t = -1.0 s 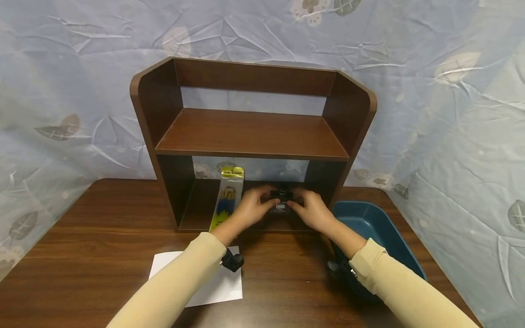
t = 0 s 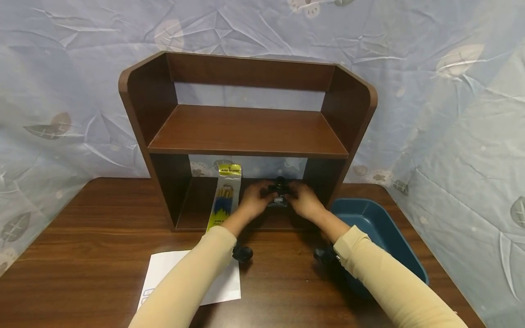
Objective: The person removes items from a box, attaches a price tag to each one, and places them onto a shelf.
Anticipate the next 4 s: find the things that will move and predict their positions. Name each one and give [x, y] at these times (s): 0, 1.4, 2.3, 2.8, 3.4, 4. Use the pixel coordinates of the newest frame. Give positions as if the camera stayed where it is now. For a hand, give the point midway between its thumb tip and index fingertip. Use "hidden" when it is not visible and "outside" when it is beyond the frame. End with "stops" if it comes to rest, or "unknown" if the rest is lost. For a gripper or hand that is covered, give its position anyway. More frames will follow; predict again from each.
left hand: [275, 189] [274, 189] [263, 197] [275, 206] [304, 232] [335, 259]
right hand: [284, 191] [288, 190] [297, 198] [321, 221] [349, 250] [364, 264]

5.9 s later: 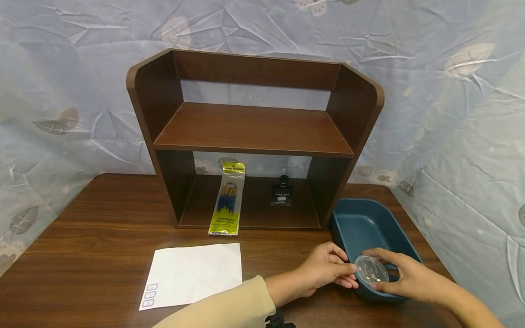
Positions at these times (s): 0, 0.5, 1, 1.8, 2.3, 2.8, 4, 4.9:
clear round jar of metal pins: [372, 272] [371, 271] [375, 266] [371, 246] [345, 252] [325, 260] [282, 282] [271, 288]
left hand: [351, 263] [351, 264] [351, 264] [347, 264] [317, 256] [275, 239] [195, 247] [191, 254]
right hand: [364, 268] [364, 266] [368, 259] [366, 241] [339, 245] [321, 253] [279, 275] [266, 284]

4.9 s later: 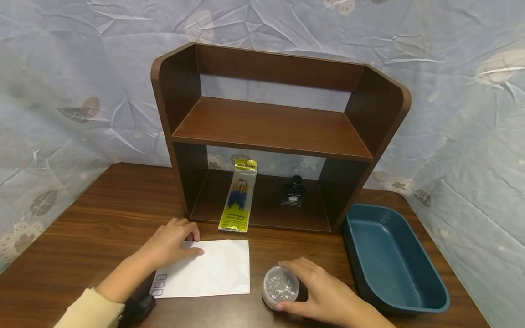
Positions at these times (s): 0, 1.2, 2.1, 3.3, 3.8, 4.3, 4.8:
white label backing sheet: [205, 268] [207, 268] [207, 274] [225, 232] [247, 209] [273, 209] [280, 205]
small blue-bordered price tag sticker: [162, 277] [163, 280] [162, 288] [187, 260] [223, 245] [247, 246] [255, 240]
left hand: [201, 247] [201, 246] [197, 245] [200, 215] [217, 195] [241, 195] [244, 200]
right hand: [274, 283] [271, 286] [271, 285] [274, 269] [276, 244] [280, 224] [288, 218]

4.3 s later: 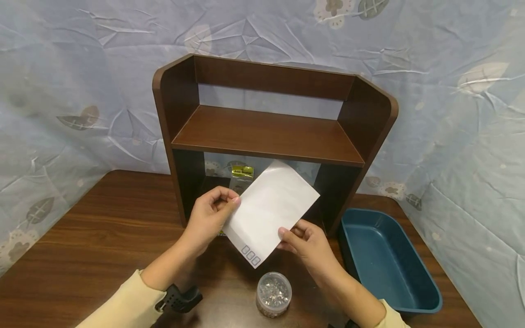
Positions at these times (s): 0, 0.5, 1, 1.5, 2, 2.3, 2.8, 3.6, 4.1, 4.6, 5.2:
white label backing sheet: [270, 212] [277, 208] [284, 203] [287, 202] [289, 216] [273, 219] [266, 221] [270, 229] stops
small blue-bordered price tag sticker: [245, 250] [253, 244] [260, 235] [260, 230] [261, 228] [262, 229] [263, 229] [273, 236] stops
left hand: [238, 200] [241, 205] [252, 218] [265, 236] [266, 235] [266, 236] [267, 238] [276, 246] stops
right hand: [277, 229] [284, 223] [292, 216] [294, 220] [293, 235] [287, 252] [289, 238] [278, 236] [277, 239] stops

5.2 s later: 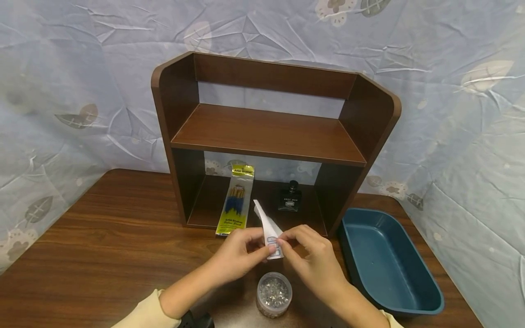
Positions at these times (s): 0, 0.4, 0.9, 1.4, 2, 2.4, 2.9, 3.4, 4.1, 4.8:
white label backing sheet: [269, 229] [268, 228] [267, 228] [267, 228] [248, 238] [235, 249] [216, 259] [199, 268] [196, 271] [195, 270]
small blue-bordered price tag sticker: [273, 240] [272, 241] [272, 243] [271, 244] [277, 244] [278, 245] [280, 246] [282, 249] [286, 251] [285, 254]
left hand: [275, 248] [271, 251] [271, 252] [266, 250] [228, 247] [204, 253] [177, 271] [154, 278] [147, 282] [155, 277]
right hand: [277, 242] [277, 242] [277, 245] [276, 247] [282, 247] [283, 248] [286, 249] [288, 252] [292, 253] [292, 256]

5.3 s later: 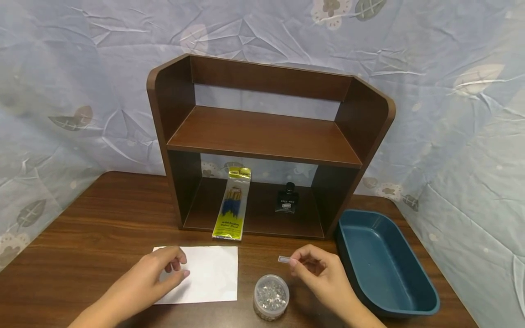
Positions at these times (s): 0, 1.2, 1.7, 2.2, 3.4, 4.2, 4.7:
small blue-bordered price tag sticker: [285, 260] [285, 289] [283, 304] [278, 316] [273, 320] stops
left hand: [188, 269] [250, 288] [262, 290] [265, 291] [270, 292] [271, 297] [271, 298]
right hand: [290, 262] [290, 290] [288, 305] [284, 318] [278, 324] stops

